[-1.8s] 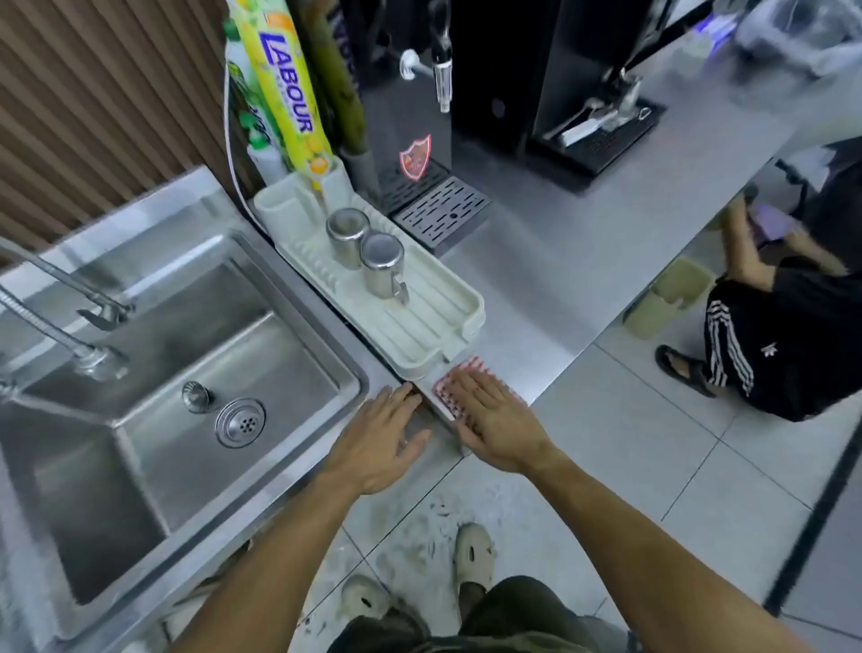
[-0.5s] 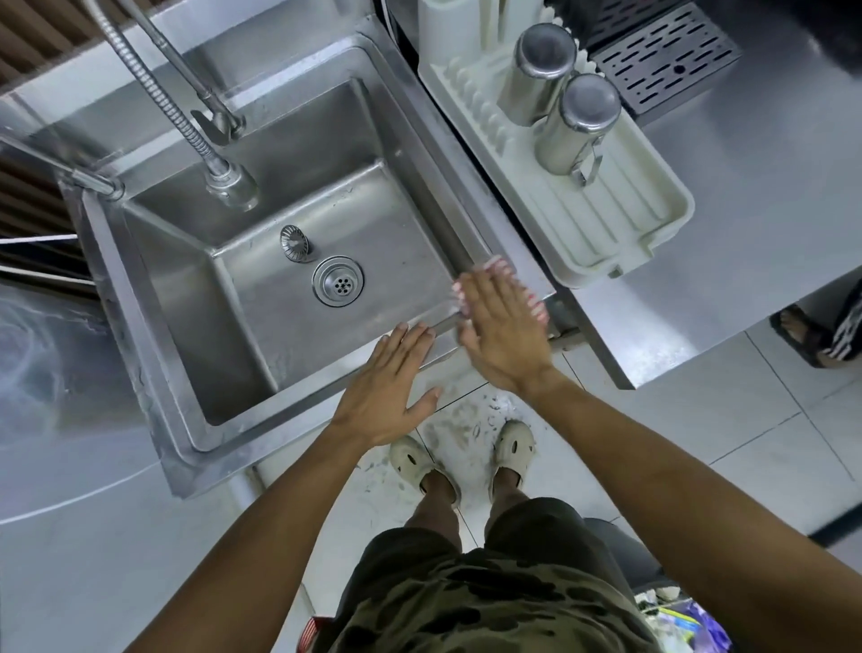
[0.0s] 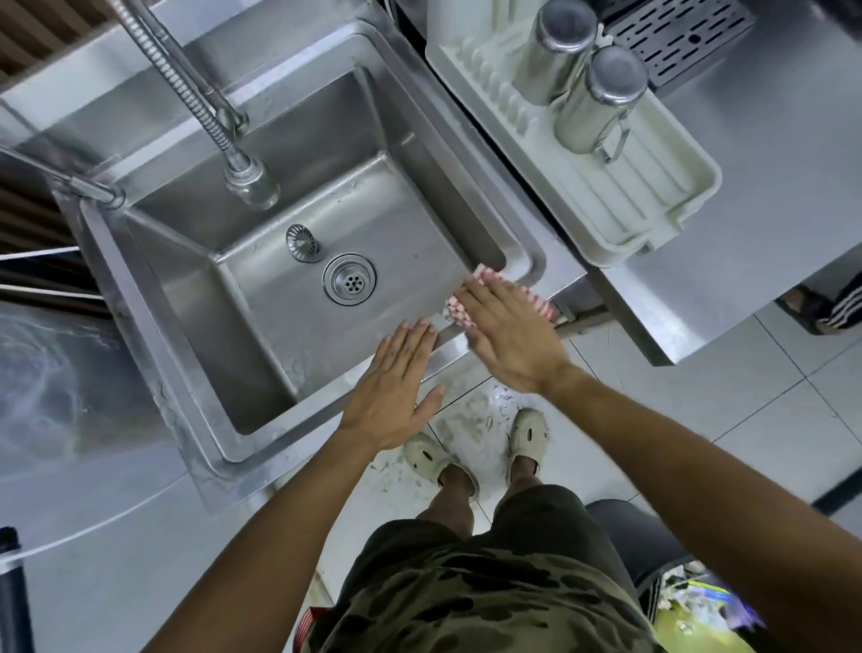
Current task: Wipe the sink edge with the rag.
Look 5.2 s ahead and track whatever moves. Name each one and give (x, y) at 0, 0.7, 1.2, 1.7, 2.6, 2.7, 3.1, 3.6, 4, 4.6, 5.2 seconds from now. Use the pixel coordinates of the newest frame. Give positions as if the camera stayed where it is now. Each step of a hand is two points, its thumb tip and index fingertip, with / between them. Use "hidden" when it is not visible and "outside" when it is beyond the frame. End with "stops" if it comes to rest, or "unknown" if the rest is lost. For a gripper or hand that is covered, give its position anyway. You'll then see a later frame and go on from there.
red and white striped rag: (494, 302) (514, 288) (504, 298) (523, 277) (487, 305) (505, 297) (455, 337) (406, 352) (382, 359) (429, 329) (369, 363)
left hand: (439, 383)/(426, 327) (431, 387)/(411, 326) (415, 393)/(396, 328) (408, 394)/(392, 335) (412, 381)/(393, 335) (412, 381)/(393, 334) (438, 327)/(418, 287) (438, 378)/(426, 319) (424, 388)/(404, 340) (465, 358)/(449, 309) (408, 367)/(382, 333)
right hand: (477, 322)/(471, 284) (477, 299)/(479, 267) (472, 298)/(492, 267) (488, 289)/(511, 253) (461, 318)/(463, 289) (476, 305)/(487, 275) (491, 301)/(492, 275) (502, 301)/(512, 262) (490, 307)/(506, 270) (496, 309)/(507, 270) (429, 344)/(434, 306)

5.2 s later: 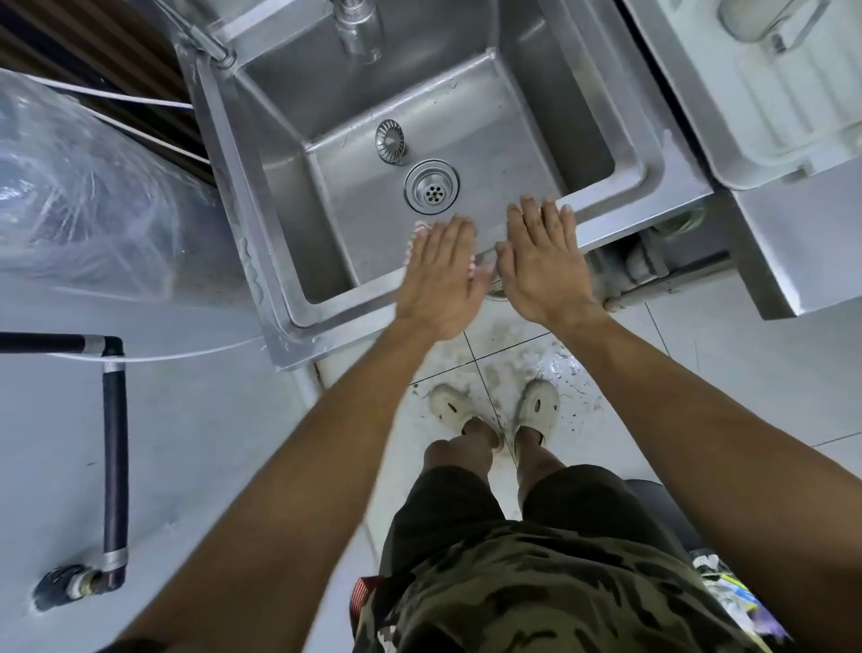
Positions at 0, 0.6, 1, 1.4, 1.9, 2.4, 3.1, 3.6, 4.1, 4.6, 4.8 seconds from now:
red and white striped rag: (442, 252) (386, 280) (308, 302) (280, 290) (298, 311) (315, 311) (292, 301) (275, 283) (244, 190) (267, 284) (243, 196)
left hand: (481, 263)/(460, 229) (428, 304)/(416, 263) (321, 347)/(337, 301) (307, 324)/(315, 288) (327, 323)/(325, 284) (333, 348)/(342, 301) (294, 316)/(316, 285) (288, 300)/(304, 273) (271, 211)/(274, 181) (283, 299)/(295, 263) (261, 205)/(264, 168)
right hand: (508, 242)/(521, 207) (454, 249)/(474, 220) (456, 246)/(495, 215) (455, 247)/(492, 215) (455, 246)/(492, 215) (447, 255)/(470, 221) (423, 274)/(447, 240) stops

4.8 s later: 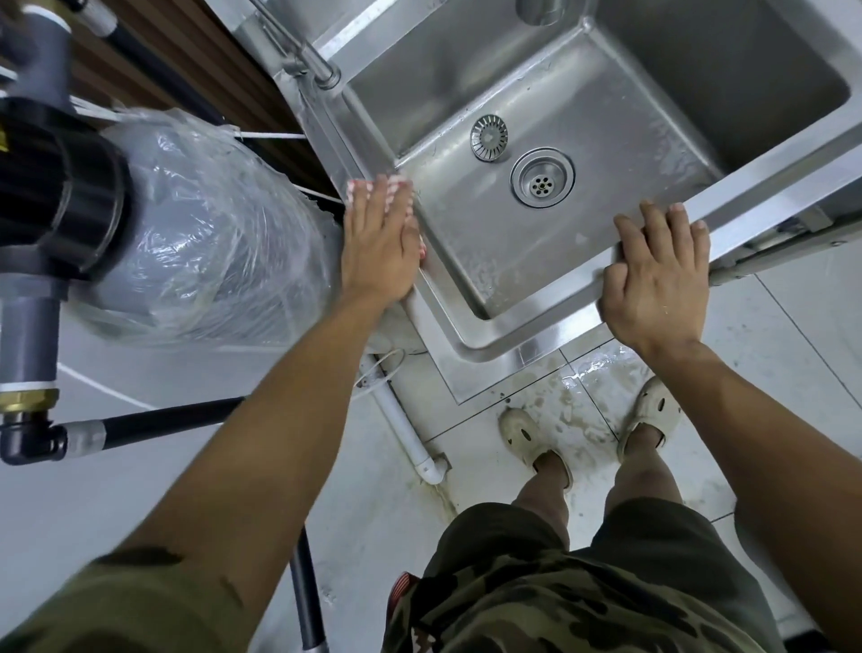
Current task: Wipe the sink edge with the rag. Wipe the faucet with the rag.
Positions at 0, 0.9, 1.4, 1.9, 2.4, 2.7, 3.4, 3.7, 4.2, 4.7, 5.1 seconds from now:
red and white striped rag: (384, 214) (362, 174) (361, 179) (339, 143) (336, 169) (332, 141) (313, 107) (305, 88) (316, 106) (304, 91) (317, 106)
left hand: (406, 220)/(399, 181) (390, 182)/(376, 151) (443, 280)/(412, 256) (441, 278)/(403, 256) (432, 262)/(393, 244) (421, 239)/(386, 224) (411, 222)/(377, 203) (411, 223)/(377, 202) (405, 222)/(379, 199) (389, 220)/(361, 192) (392, 220)/(361, 190)
right hand: (624, 263)/(634, 219) (606, 265)/(615, 224) (521, 150)/(514, 148) (332, 183)/(311, 155) (345, 171)/(309, 163) (335, 164)/(303, 145) (298, 141)/(284, 102) (296, 128)/(287, 83) (312, 135)/(290, 99) (289, 118)/(278, 83) (307, 124)/(300, 86)

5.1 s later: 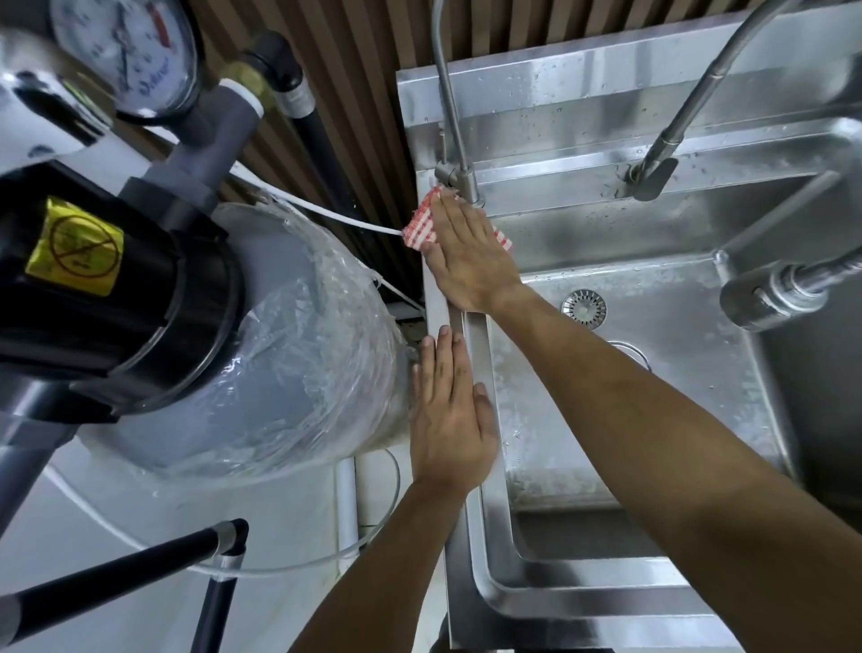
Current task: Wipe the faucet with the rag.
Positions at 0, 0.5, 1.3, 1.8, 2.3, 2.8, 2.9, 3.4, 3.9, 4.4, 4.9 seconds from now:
red and white striped rag: (450, 228) (501, 244) (544, 173) (587, 165) (599, 80) (495, 77) (480, 107) (451, 87) (405, 97) (476, 75) (489, 161)
left hand: (473, 388)/(454, 337) (475, 349)/(459, 305) (473, 288)/(457, 248) (478, 273)/(453, 238) (475, 268)/(453, 229) stops
right hand: (432, 242)/(442, 200) (522, 230)/(495, 229) (535, 192)/(553, 154) (561, 183)/(600, 152) (582, 109)/(609, 72) (497, 140)/(483, 80) (498, 161)/(477, 110) (489, 146)/(455, 100) (439, 142)/(391, 101) (473, 131)/(462, 62) (485, 195)/(462, 155)

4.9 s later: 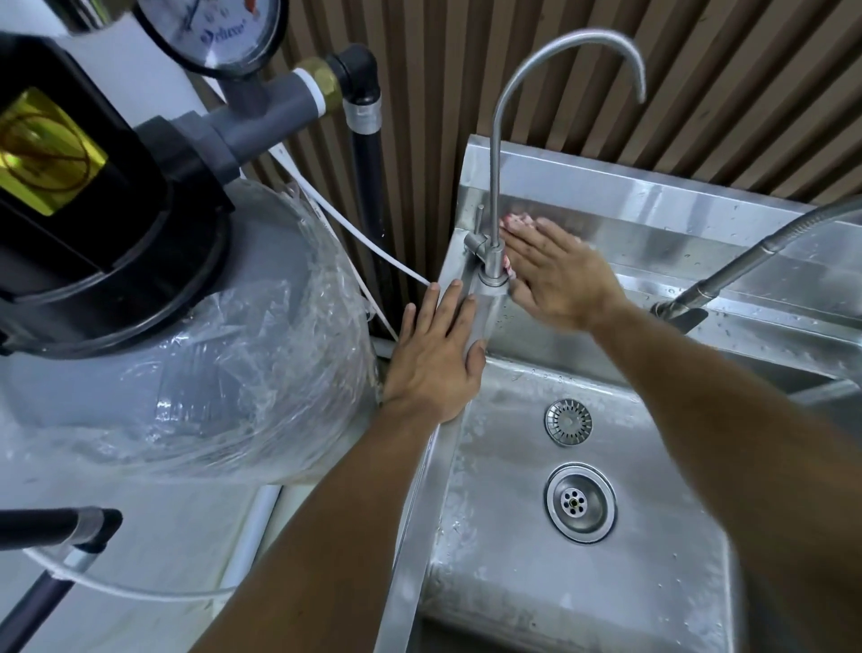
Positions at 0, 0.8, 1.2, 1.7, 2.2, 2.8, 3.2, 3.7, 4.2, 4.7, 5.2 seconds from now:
red and white striped rag: (527, 245) (551, 228) (542, 278) (461, 294) (458, 275) (510, 297) (527, 287) (601, 282) (620, 285) (607, 285) (614, 301)
left hand: (475, 336)/(466, 290) (476, 338)/(467, 291) (468, 359)/(455, 309) (451, 415)/(442, 358) (449, 415)/(442, 356) (455, 404)/(449, 355) (471, 305)/(462, 263) (476, 305)/(467, 264) (476, 304)/(472, 265) (487, 308)/(474, 264) (559, 307)/(577, 256)
right hand: (512, 274)/(503, 230) (544, 262)/(520, 219) (537, 285)/(526, 278) (444, 323)/(437, 284) (433, 292)/(439, 251) (498, 317)/(501, 282) (524, 278)/(534, 265) (591, 284)/(606, 271) (605, 296)/(632, 275) (574, 291)/(599, 267) (602, 317)/(612, 293)

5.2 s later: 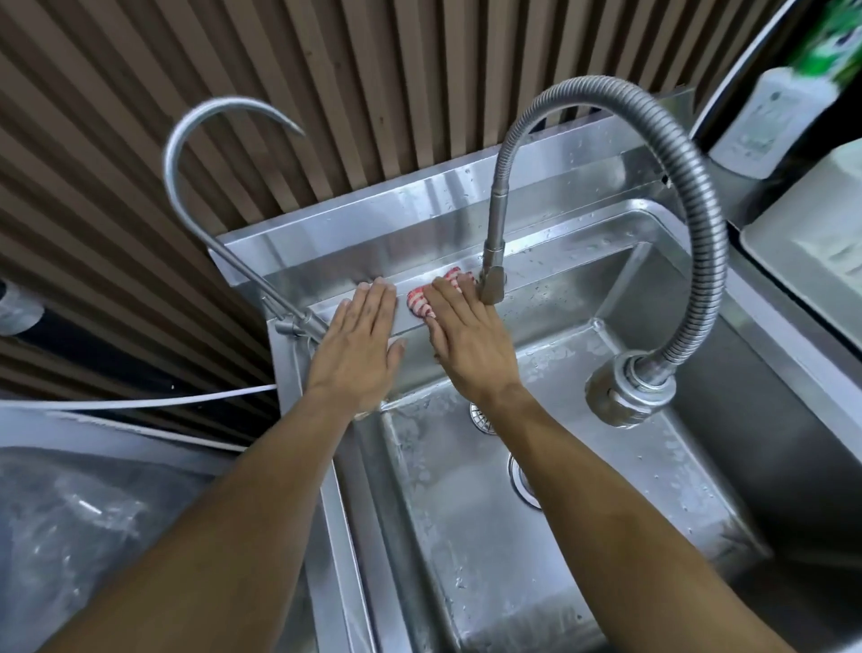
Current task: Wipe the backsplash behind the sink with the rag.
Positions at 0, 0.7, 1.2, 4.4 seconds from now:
red and white striped rag: (439, 296) (530, 256) (524, 246) (491, 183)
left hand: (400, 331)/(384, 279) (406, 328)/(395, 282) (448, 311)/(442, 269) (417, 317)/(398, 280)
right hand: (438, 316)/(435, 290) (527, 261)/(512, 239) (509, 270)/(499, 231) (495, 213)/(487, 183)

